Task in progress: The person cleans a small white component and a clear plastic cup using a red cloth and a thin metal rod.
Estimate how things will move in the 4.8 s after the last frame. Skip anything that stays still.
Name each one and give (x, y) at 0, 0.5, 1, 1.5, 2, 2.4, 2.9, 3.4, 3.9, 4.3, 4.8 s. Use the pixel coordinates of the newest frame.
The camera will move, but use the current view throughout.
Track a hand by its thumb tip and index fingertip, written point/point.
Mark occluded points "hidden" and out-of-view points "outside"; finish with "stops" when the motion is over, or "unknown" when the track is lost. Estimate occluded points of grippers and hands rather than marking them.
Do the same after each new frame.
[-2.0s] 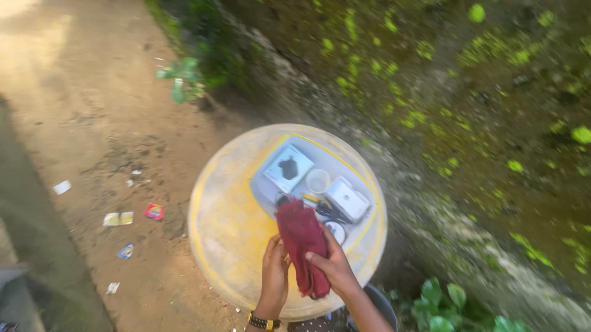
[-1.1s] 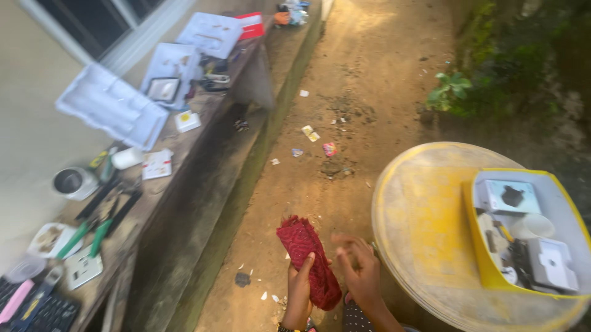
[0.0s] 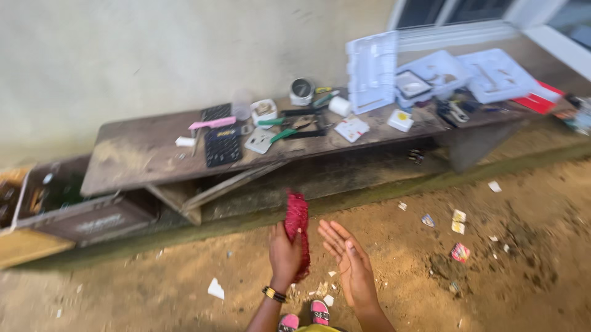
red knitted cloth: (297, 231) (291, 269) (251, 261) (206, 218) (218, 210) (212, 165) (214, 153) (189, 135) (165, 133) (180, 123) (166, 128)
small round metal piece: hidden hidden (194, 160) (194, 160) (194, 160) (194, 160) (193, 165) (198, 158) (187, 156) (177, 154) (178, 153)
left hand: (299, 230)/(286, 224) (286, 260)/(289, 254) (246, 264)/(238, 263) (213, 248)/(199, 226) (175, 212)/(171, 202) (170, 167)/(166, 161) (185, 156)/(180, 152) (181, 150)/(184, 148) (167, 143)/(171, 139) (160, 137)/(165, 136) (162, 134)/(160, 125)
right hand: (350, 240)/(333, 223) (298, 237)/(289, 230) (288, 230)/(263, 241) (207, 241)/(215, 218) (219, 202)/(221, 198) (210, 158)/(205, 163) (211, 147)/(210, 153) (191, 139)/(190, 127) (181, 138)/(159, 129) (186, 128)/(178, 114) (178, 140)/(157, 120)

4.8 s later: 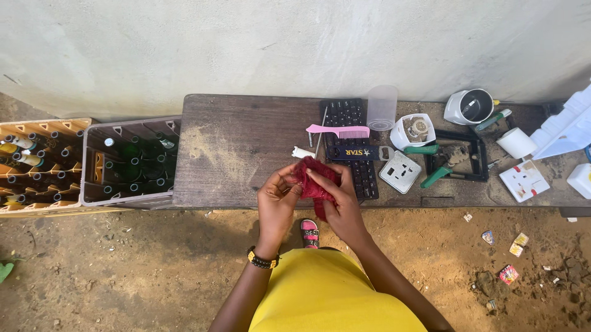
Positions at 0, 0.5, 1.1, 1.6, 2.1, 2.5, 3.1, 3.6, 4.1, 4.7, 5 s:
red knitted cloth: (316, 183) (332, 170) (330, 178) (332, 209) (391, 249) outside outside outside outside outside outside
small round metal piece: (305, 194) (316, 206) (297, 176) (329, 209) (361, 241) (414, 314) outside outside outside outside outside
left hand: (303, 185)/(299, 166) (311, 206)/(319, 176) (294, 183)/(289, 158) (319, 210)/(324, 192) (354, 242)/(362, 233) (415, 314)/(418, 316) outside outside outside outside outside
right hand: (328, 200)/(309, 174) (351, 181)/(323, 167) (344, 195)/(324, 166) (331, 215)/(322, 207) (395, 261)/(387, 237) outside outside outside outside outside outside

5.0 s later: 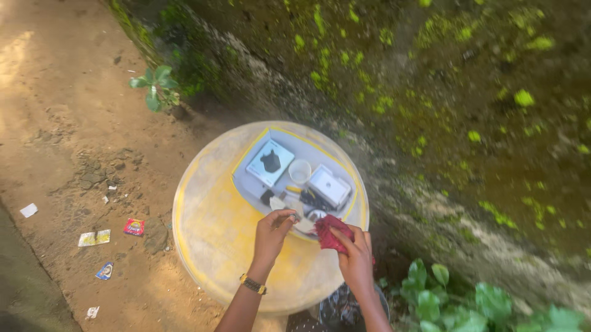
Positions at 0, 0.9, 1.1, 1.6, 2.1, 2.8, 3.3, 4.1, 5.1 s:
red knitted cloth: (333, 233) (357, 191) (347, 199) (294, 230) (294, 326) outside outside outside outside
small round metal piece: (294, 218) (333, 171) (333, 171) (333, 171) hidden hidden hidden hidden hidden
left hand: (292, 219)/(294, 215) (313, 185)/(313, 186) (323, 199)/(321, 191) (293, 253)/(291, 238) outside outside outside outside outside
right hand: (342, 252)/(333, 227) (366, 204)/(359, 182) (355, 212)/(347, 190) (306, 241)/(295, 228) (295, 321)/(273, 303) outside outside outside outside

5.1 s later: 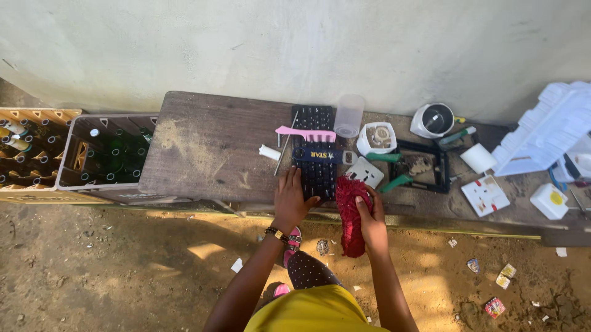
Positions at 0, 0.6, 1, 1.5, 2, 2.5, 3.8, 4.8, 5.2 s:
red knitted cloth: (351, 214) (347, 181) (338, 175) (313, 153) (258, 133) (294, 120) (299, 143) (266, 144) (287, 128)
small white cylindrical component: (270, 153) (270, 153) (269, 152) (270, 145) (264, 125) (272, 139) (255, 133) (241, 121) (231, 115)
left hand: (317, 197)/(295, 169) (315, 182)/(309, 167) (257, 159)/(266, 142) (272, 154)/(269, 146) (261, 142)/(266, 141) (271, 144)/(270, 131) (250, 135)/(260, 131) (236, 123)/(251, 117) (218, 116)/(239, 108)
right hand: (360, 200)/(362, 187) (354, 164)/(356, 157) (346, 159)/(345, 154) (316, 141)/(328, 128) (278, 139)/(256, 123) (307, 135)/(287, 120) (305, 149)/(293, 124) (278, 160)/(258, 139) (293, 143)/(278, 125)

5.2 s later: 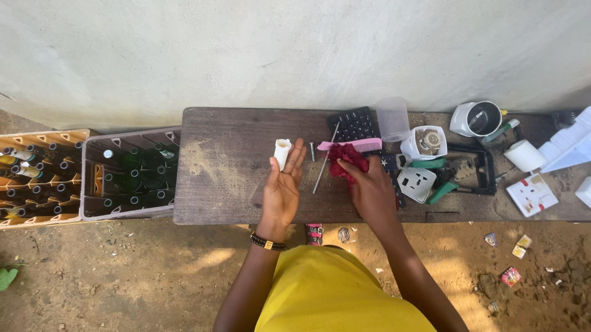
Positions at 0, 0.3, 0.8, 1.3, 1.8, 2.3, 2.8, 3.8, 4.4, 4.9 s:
red knitted cloth: (345, 163) (312, 178) (341, 160) (332, 168) (314, 164) (332, 176) (324, 205) outside outside outside
small white cylindrical component: (282, 153) (290, 156) (304, 167) (298, 171) (288, 170) (285, 172) (303, 195) outside outside outside
left hand: (269, 157)/(289, 142) (276, 162)/(310, 151) (303, 172)/(313, 167) (299, 179)/(303, 163) (281, 172)/(293, 164) (283, 179)/(287, 167) (307, 204)/(311, 188) outside outside outside
right hand: (353, 179)/(336, 161) (320, 190)/(302, 177) (354, 176)/(333, 159) (346, 186)/(324, 172) (309, 173)/(310, 157) (327, 179)/(333, 166) (318, 210)/(327, 199) outside outside outside

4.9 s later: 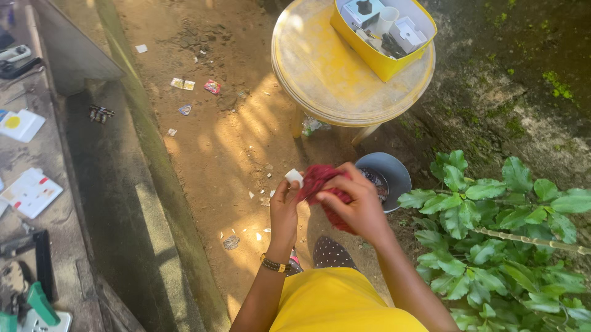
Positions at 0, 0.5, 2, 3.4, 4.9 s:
red knitted cloth: (328, 192) (350, 95) (395, 15) outside outside
small white cylindrical component: (294, 178) (332, 99) outside (397, 1) outside
left hand: (294, 184)/(302, 175) (329, 121)/(329, 111) (350, 8)/(351, 2) (388, 26)/(391, 19) outside
right hand: (321, 196)/(327, 187) (343, 96)/(352, 85) (392, 7)/(397, 7) outside outside

